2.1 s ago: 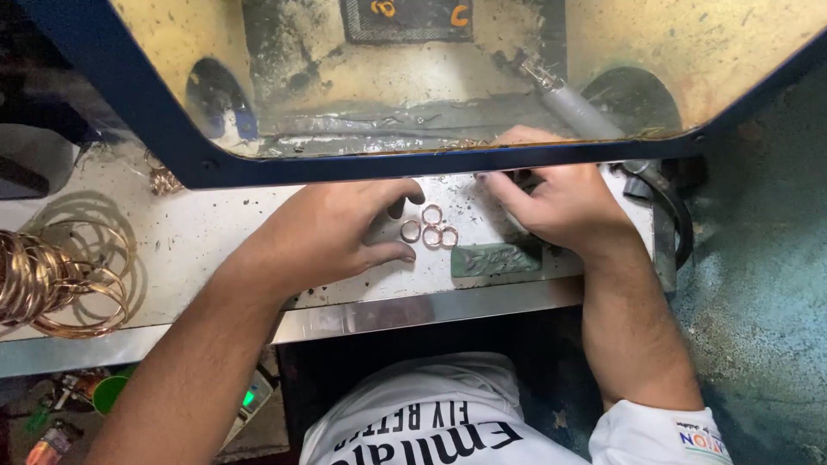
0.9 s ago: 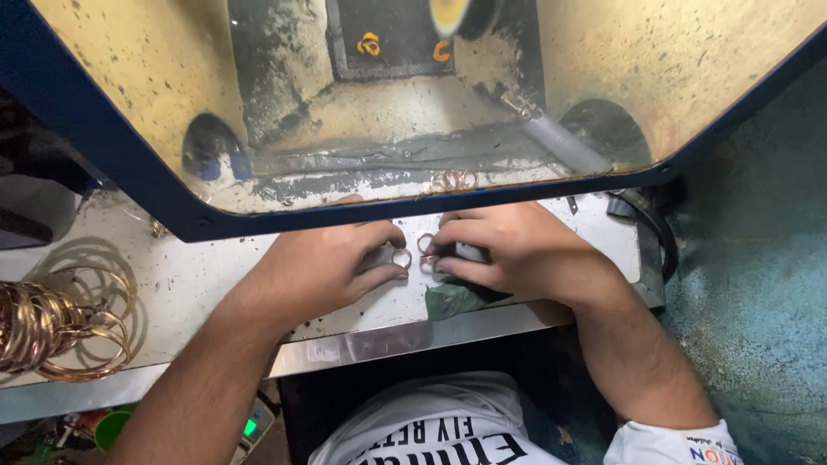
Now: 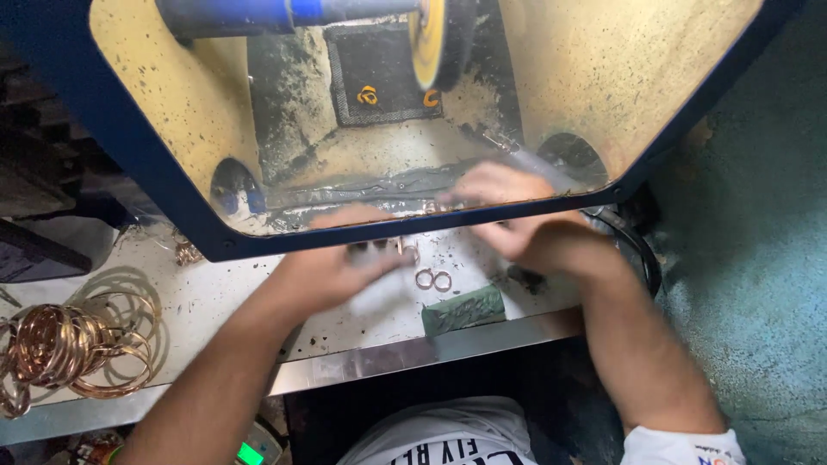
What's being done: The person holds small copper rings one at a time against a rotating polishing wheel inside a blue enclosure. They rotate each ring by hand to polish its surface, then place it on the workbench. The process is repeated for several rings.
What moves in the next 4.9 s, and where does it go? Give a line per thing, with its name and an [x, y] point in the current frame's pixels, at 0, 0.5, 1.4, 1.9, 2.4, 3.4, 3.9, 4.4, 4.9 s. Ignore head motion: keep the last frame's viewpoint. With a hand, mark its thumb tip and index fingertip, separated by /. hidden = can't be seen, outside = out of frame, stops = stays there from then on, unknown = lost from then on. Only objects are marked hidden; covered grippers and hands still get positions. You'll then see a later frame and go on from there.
small copper ring: [402, 247] [436, 161] [426, 180] [420, 190] [426, 183] [441, 232] [440, 224] [450, 211] [456, 209]
left hand: [405, 260]/[403, 232] [445, 179]/[433, 149] [445, 237]/[437, 211] [418, 191]/[416, 179] [428, 192]/[424, 179] [439, 233]/[437, 225] [431, 234]/[438, 204] [448, 225]/[446, 209] [450, 227]/[453, 209]
right hand: [461, 215]/[445, 200] [438, 170]/[439, 135] [456, 238]/[445, 207] [454, 219]/[438, 194] [452, 198]/[448, 166] [448, 250]/[448, 224] [446, 235]/[438, 227] [463, 217]/[447, 221] [478, 218]/[470, 229]

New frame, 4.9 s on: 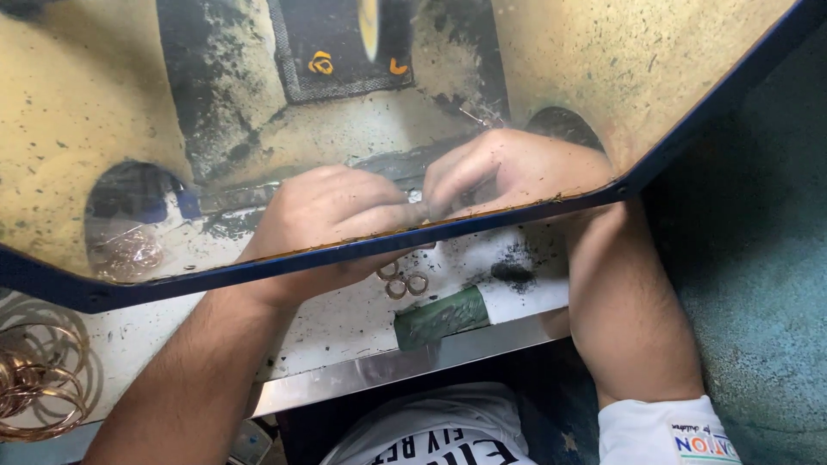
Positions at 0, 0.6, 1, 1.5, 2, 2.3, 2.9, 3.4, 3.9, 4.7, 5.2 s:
small copper ring: [421, 217] [445, 272] [453, 268] [449, 261] [446, 249] [441, 249] [427, 231] hidden hidden hidden [395, 80]
left hand: [412, 243]/[417, 216] [439, 315]/[440, 246] [441, 283]/[454, 244] [435, 254]/[429, 259] [440, 256]/[432, 236] [445, 260]/[433, 236] [426, 228]/[417, 223] [431, 244]/[426, 236] [423, 232]/[420, 219] [423, 227]/[418, 221] [384, 89]/[384, 78]
right hand: [447, 229]/[442, 236] [454, 281]/[454, 266] [455, 283]/[460, 266] [450, 281]/[455, 255] [455, 271]/[457, 248] [454, 275]/[452, 247] [434, 225]/[435, 223] [438, 220]/[439, 212] [433, 219]/[441, 216] [432, 225]/[436, 223] [386, 92]/[392, 86]

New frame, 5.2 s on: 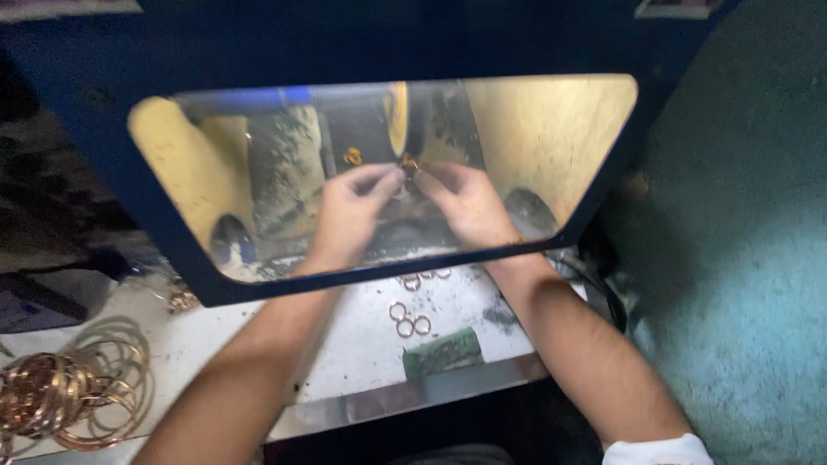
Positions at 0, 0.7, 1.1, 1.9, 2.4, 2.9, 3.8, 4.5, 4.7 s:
small copper ring: [410, 168] [402, 159] [401, 159] [400, 155] [412, 178] [410, 178] [407, 159] [374, 162] [373, 171]
left hand: [401, 174]/[401, 166] [401, 159]/[404, 155] [401, 160]/[402, 155] [397, 163]/[399, 157] [406, 181]/[400, 163] [409, 175]/[410, 165] [409, 161]/[407, 156] [382, 167]/[377, 175] [378, 170]/[372, 177]
right hand: [405, 176]/[407, 172] [403, 159]/[399, 168] [404, 160]/[401, 174] [400, 158]/[397, 171] [412, 183]/[412, 175] [412, 180]/[416, 163] [404, 159]/[403, 170] [362, 349]/[396, 261] [255, 320]/[233, 236]

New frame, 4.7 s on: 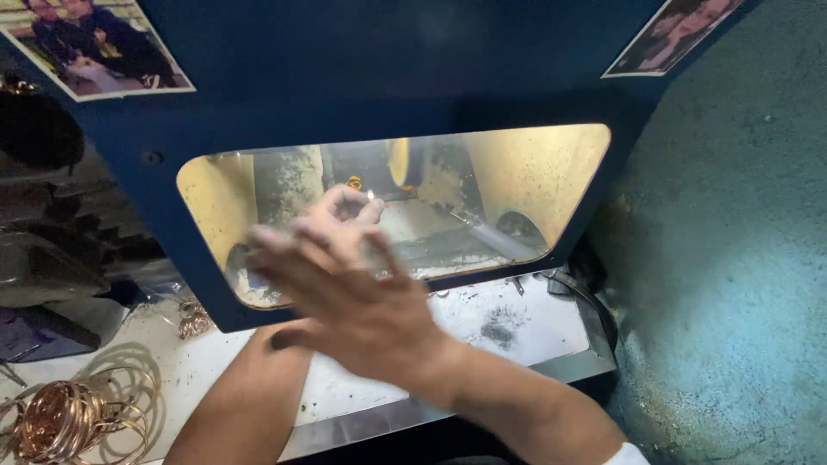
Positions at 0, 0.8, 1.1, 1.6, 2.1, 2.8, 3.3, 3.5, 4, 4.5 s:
small copper ring: [371, 196] [375, 192] [372, 190] [374, 187] [381, 192] [384, 194] [387, 196] [390, 198] [405, 204] [415, 198]
left hand: [376, 195]/[371, 201] [386, 199]/[378, 206] [384, 199]/[375, 197] [385, 193]/[377, 193] [391, 199]/[381, 196] [373, 169]/[329, 153] [400, 206]/[394, 202] [401, 210]/[396, 206] [408, 213]/[401, 201] [406, 212]/[407, 205]
right hand: [266, 340]/[249, 261] [526, 318]/[522, 297] [415, 241]/[363, 240] [482, 232]/[485, 221] [551, 175]/[534, 142] [471, 184]/[402, 166] [417, 210]/[428, 186] [430, 182]/[423, 167] [415, 213]/[414, 197] [424, 201]/[424, 192]

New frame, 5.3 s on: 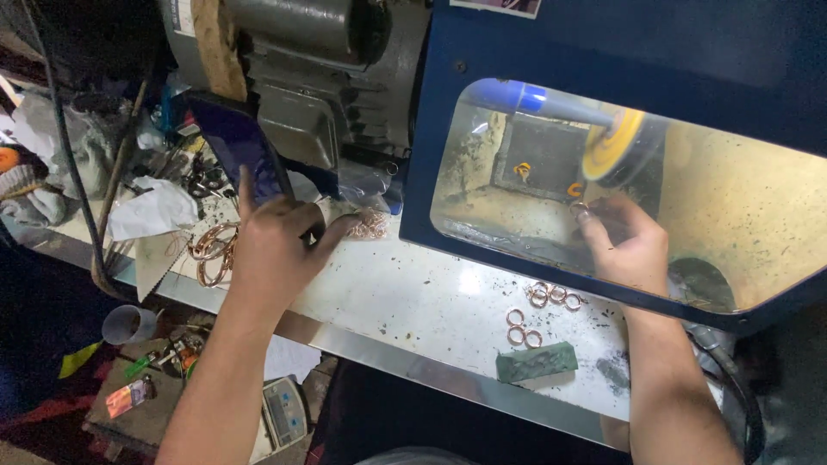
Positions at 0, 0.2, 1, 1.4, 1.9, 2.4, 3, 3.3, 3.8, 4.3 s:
small copper ring: [580, 207] [581, 207] [588, 205] [585, 207] [590, 204] [588, 190] [587, 187] [591, 195] [585, 191] [601, 206]
left hand: [356, 225]/[321, 236] [361, 216]/[326, 234] [547, 269]/[553, 259] [578, 213]/[582, 197] [589, 207]/[593, 199] [581, 181]/[586, 183] [581, 176]/[583, 175] [589, 189]/[588, 186] [586, 186]/[584, 186] [603, 207]/[600, 197]
right hand: [584, 215]/[589, 211] [584, 213]/[590, 203] [588, 212]/[594, 202] [592, 206]/[596, 197] [593, 202]/[597, 197] [591, 194]/[588, 194] [586, 191]/[582, 193] [585, 200]/[585, 206] [585, 188]/[572, 194] [596, 205]/[589, 204]

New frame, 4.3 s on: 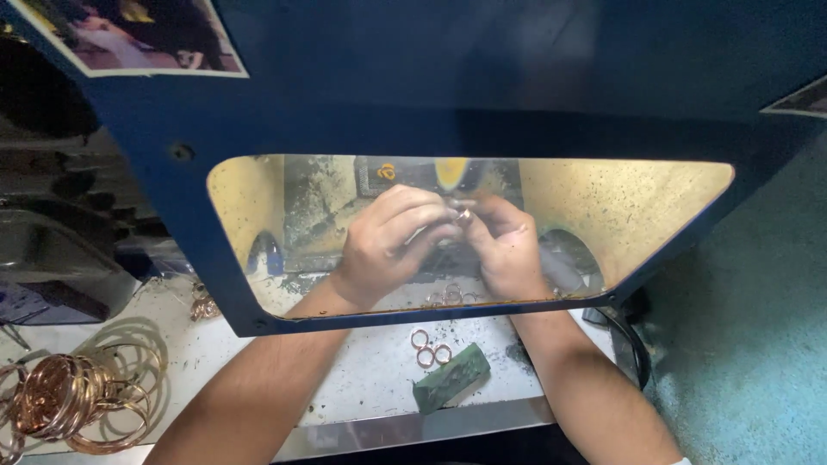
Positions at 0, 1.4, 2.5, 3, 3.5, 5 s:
small copper ring: [464, 214] [460, 215] [457, 224] [455, 220] [444, 198] [449, 204]
left hand: [464, 223]/[457, 214] [455, 216]/[459, 209] [449, 220]/[456, 209] [447, 218]/[451, 211] [438, 193]/[446, 190] [443, 195]/[454, 207]
right hand: [461, 209]/[455, 208] [455, 213]/[456, 205] [459, 222]/[462, 216] [458, 221]/[458, 217] [439, 201]/[444, 203] [444, 206]/[453, 206]

